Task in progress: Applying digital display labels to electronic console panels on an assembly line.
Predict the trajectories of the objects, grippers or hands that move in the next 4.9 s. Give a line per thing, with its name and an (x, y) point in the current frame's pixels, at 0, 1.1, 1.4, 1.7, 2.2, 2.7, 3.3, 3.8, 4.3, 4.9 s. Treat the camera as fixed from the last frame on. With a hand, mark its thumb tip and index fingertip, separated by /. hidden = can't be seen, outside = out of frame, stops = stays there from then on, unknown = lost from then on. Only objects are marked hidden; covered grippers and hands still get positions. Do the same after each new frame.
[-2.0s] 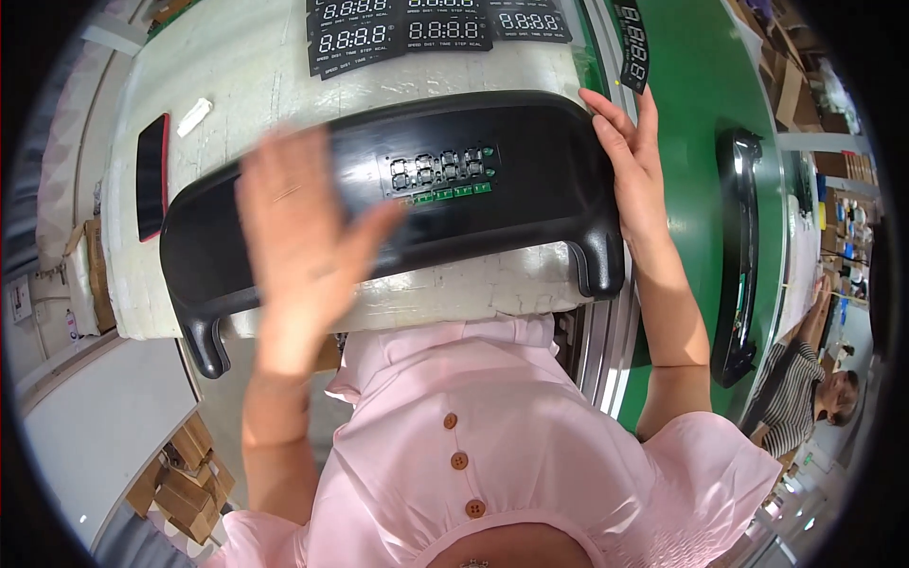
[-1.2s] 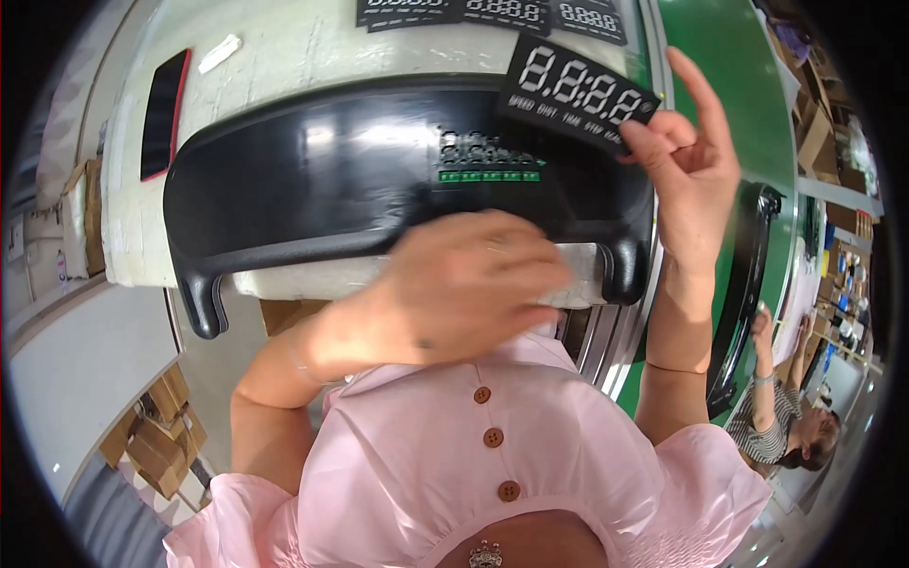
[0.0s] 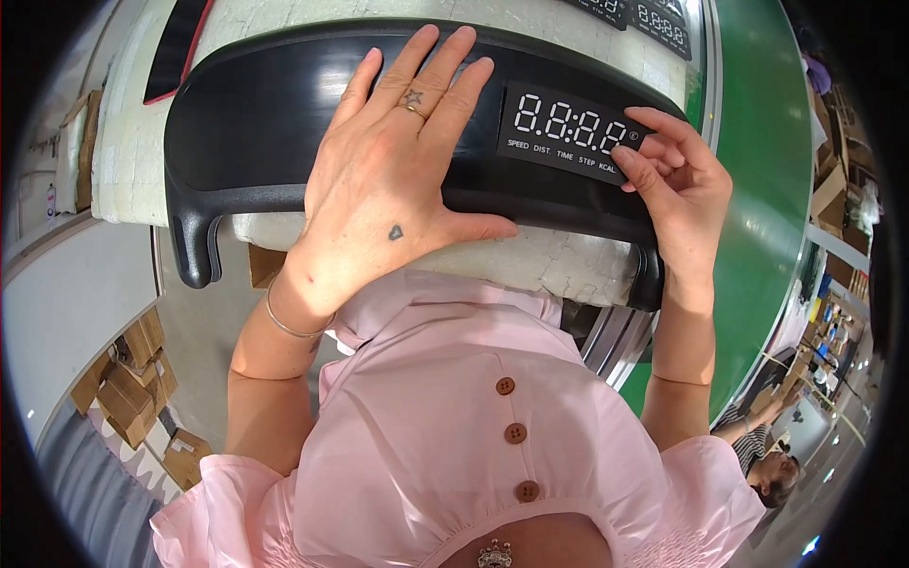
black plastic console panel: (426, 121) (426, 121) (426, 121) (426, 121) (426, 121) (426, 121) (426, 121) (426, 121) (460, 137) (850, 153)
black digital display label: hidden (561, 140) (559, 141) (558, 142) (558, 144) (555, 147) (554, 145) (548, 146) (541, 138) hidden

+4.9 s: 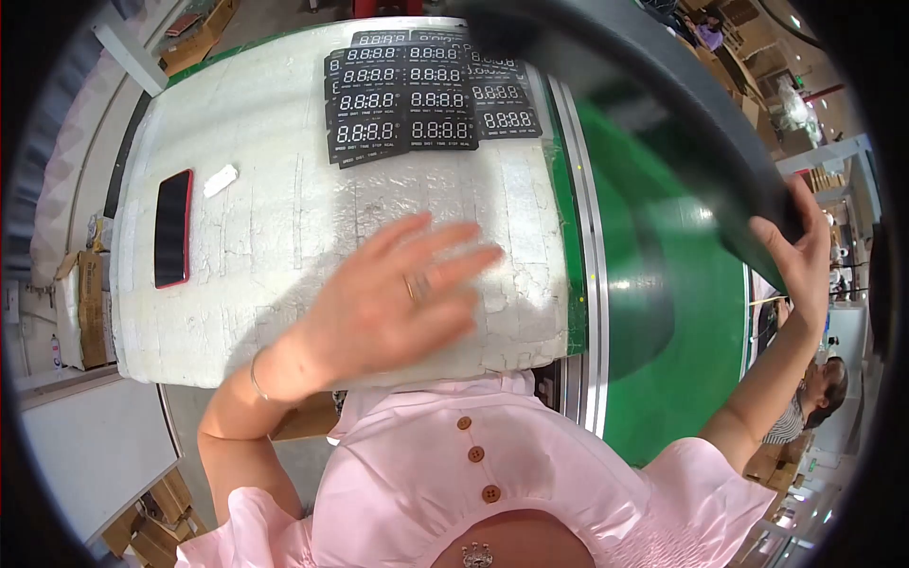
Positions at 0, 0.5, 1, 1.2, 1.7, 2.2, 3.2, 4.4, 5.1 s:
black plastic console panel: (675, 106) (695, 164) (694, 185) stops
black digital display label: hidden (499, 61) (499, 61) (499, 61) (499, 58) (492, 63) (571, 61) outside outside
small white cloth: (220, 180) (220, 180) (220, 180) (220, 180) (220, 180) (220, 180) (220, 180) (341, 84) (358, 55)
left hand: (462, 318)/(456, 301) (453, 162)/(459, 132) (508, 87)/(490, 52) (506, 85)/(489, 51) (501, 76)/(494, 53) (497, 79)/(488, 57) (475, 83)/(474, 70) (324, 104)/(331, 83) (339, 80)/(333, 55)
right hand: (750, 220)/(761, 188) (679, 181)/(696, 171) (507, 78)/(516, 57) (506, 72)/(513, 54) (513, 62)/(519, 47) (513, 71)/(508, 50) (581, 82)/(575, 94) (363, 89)/outside (382, 54)/outside

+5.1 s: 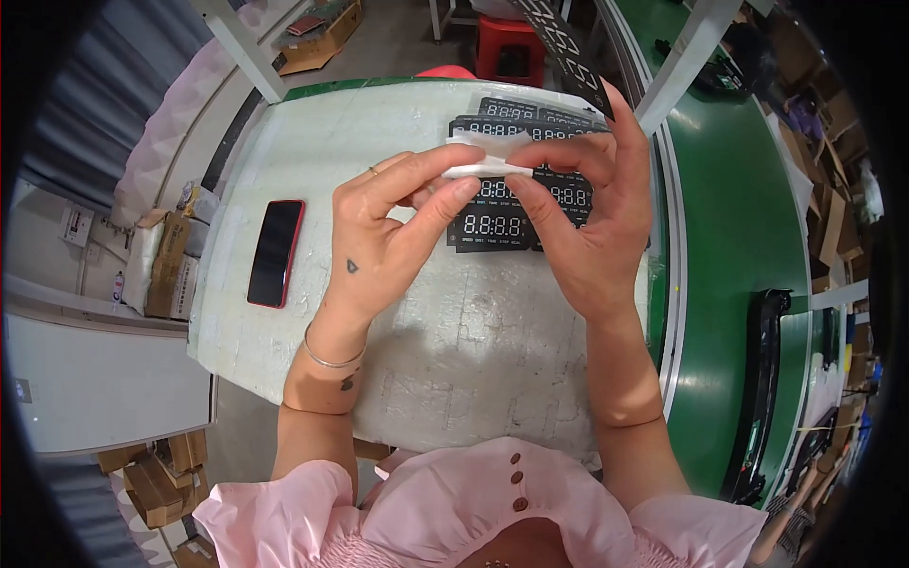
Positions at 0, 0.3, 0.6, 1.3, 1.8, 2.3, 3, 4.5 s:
black digital display label: (565, 50) (560, 47) (550, 54) (548, 59) (502, 68) (558, 56) (535, 62) (501, 104)
small white cloth: (487, 156) (478, 160) (475, 172) (454, 165) (451, 173) (442, 179) (437, 188) (457, 204)
left hand: (466, 192)/(463, 161) (475, 199)/(470, 170) (470, 202)/(465, 178) (470, 198)/(464, 178) (472, 190)/(446, 170) (460, 191)/(414, 146) (455, 203)/(453, 176) (482, 216)/(473, 195)
right hand: (515, 179)/(588, 76) (503, 187)/(576, 78) (505, 198)/(565, 79) (497, 194)/(559, 85) (490, 192)/(566, 90) (490, 192)/(576, 82) (489, 200)/(561, 86) (501, 197)/(566, 109)

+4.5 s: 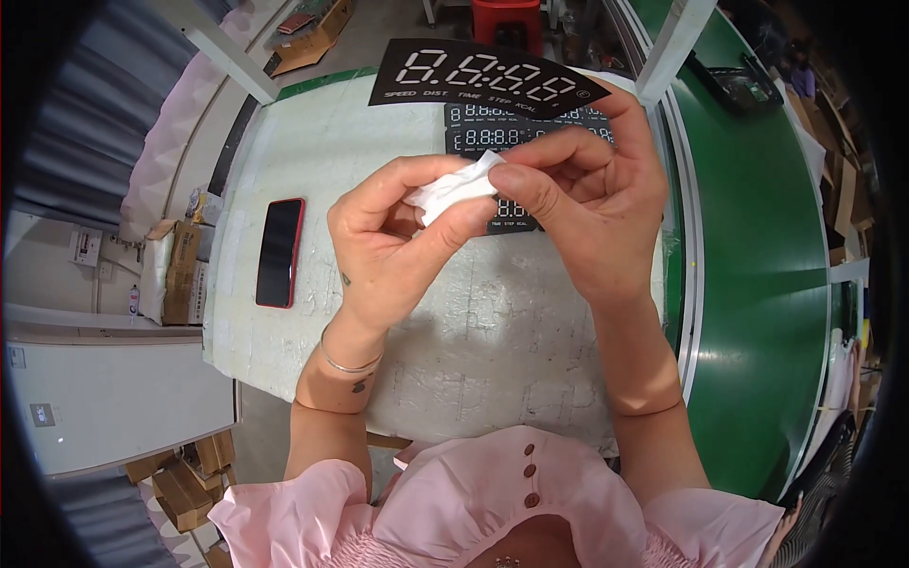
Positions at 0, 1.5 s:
black digital display label: (483, 80) (462, 47)
right hand: (492, 177)/(555, 79) (478, 187)/(531, 80)

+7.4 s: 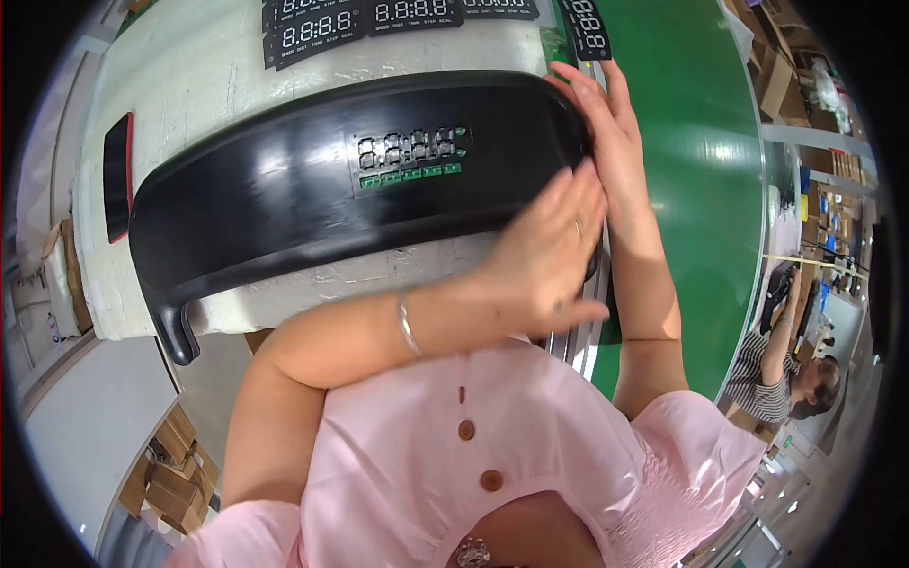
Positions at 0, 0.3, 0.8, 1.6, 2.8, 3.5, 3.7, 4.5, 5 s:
black digital display label: (585, 24) (606, 52) (463, 85) (430, 153) (434, 152) (432, 157) (431, 158) (429, 169) (426, 169)
left hand: (582, 238)/(562, 149) (528, 326)/(562, 282) (415, 296)/(437, 230) (404, 253)/(333, 109) (403, 249)/(333, 108) (398, 257)/(330, 115) (396, 260)/(329, 116) unknown
right hand: (578, 86)/(601, 59) (637, 96)/(641, 73) (509, 112)/(518, 61) (478, 156)/(473, 110) (480, 153)/(475, 108) (479, 158)/(473, 112) (478, 158)/(472, 114) (478, 166)/(469, 124) (475, 164)/(473, 112)

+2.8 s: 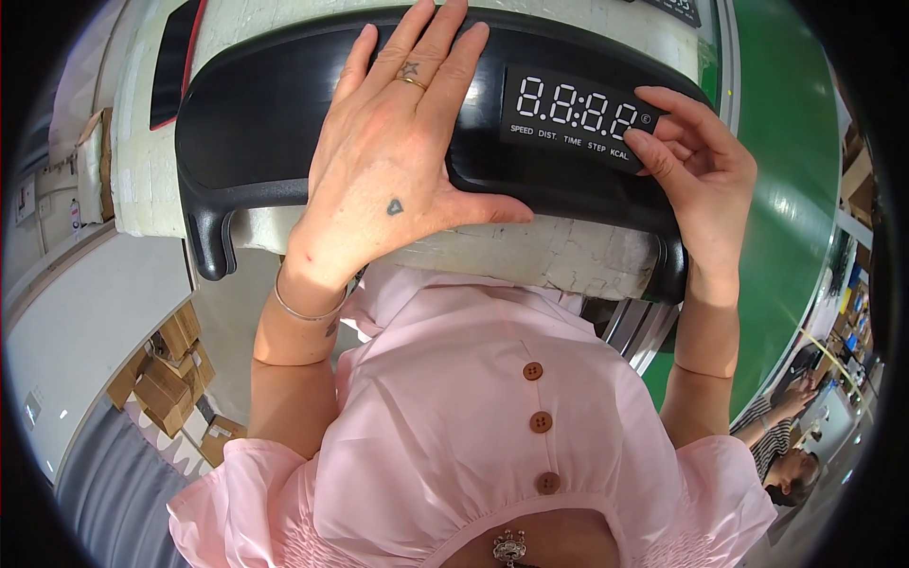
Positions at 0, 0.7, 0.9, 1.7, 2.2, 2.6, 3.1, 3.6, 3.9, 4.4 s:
black plastic console panel: (443, 111) (443, 111) (443, 111) (443, 111) (443, 111) (443, 111) (443, 111) (472, 117) (457, 128) (844, 163)
black digital display label: (578, 116) (572, 121) (571, 121) (566, 132) (568, 132) (565, 132) (564, 134) (558, 126) (570, 163) hidden
right hand: (631, 139)/(638, 90) (625, 142)/(632, 92) (624, 142)/(630, 94) (620, 150)/(625, 103) (622, 147)/(635, 94) (617, 139)/(643, 102) (644, 130)/(690, 90) (539, 116)/(560, 27) (512, 44)/(555, 51) (835, 236)/(851, 244)

